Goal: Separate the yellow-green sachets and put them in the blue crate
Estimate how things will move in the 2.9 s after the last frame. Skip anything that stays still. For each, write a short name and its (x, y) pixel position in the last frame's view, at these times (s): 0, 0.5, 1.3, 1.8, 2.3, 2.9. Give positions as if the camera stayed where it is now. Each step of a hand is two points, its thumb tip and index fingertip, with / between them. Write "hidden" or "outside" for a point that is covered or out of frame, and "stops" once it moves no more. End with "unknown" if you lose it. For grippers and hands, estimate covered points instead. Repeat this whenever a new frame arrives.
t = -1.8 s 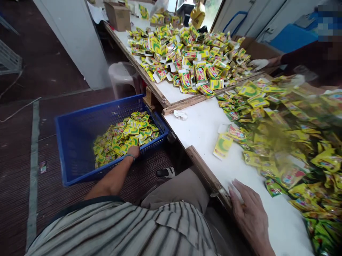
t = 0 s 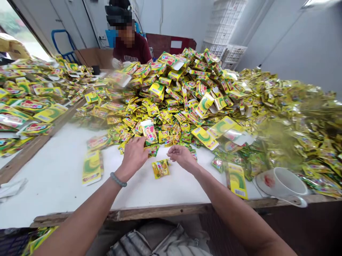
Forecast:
small yellow sachet: (177, 173) (166, 159) (168, 150) (164, 149) (166, 152) (188, 140)
left hand: (148, 147)/(148, 142) (162, 155)/(160, 158) (165, 149)/(161, 152) (167, 149)/(161, 153) (170, 153)/(161, 157) (163, 146)/(159, 150)
right hand: (166, 154)/(169, 155) (165, 163)/(164, 159) (172, 144)/(173, 149) (167, 148)/(170, 153) (166, 148)/(167, 148) (184, 138)/(184, 140)

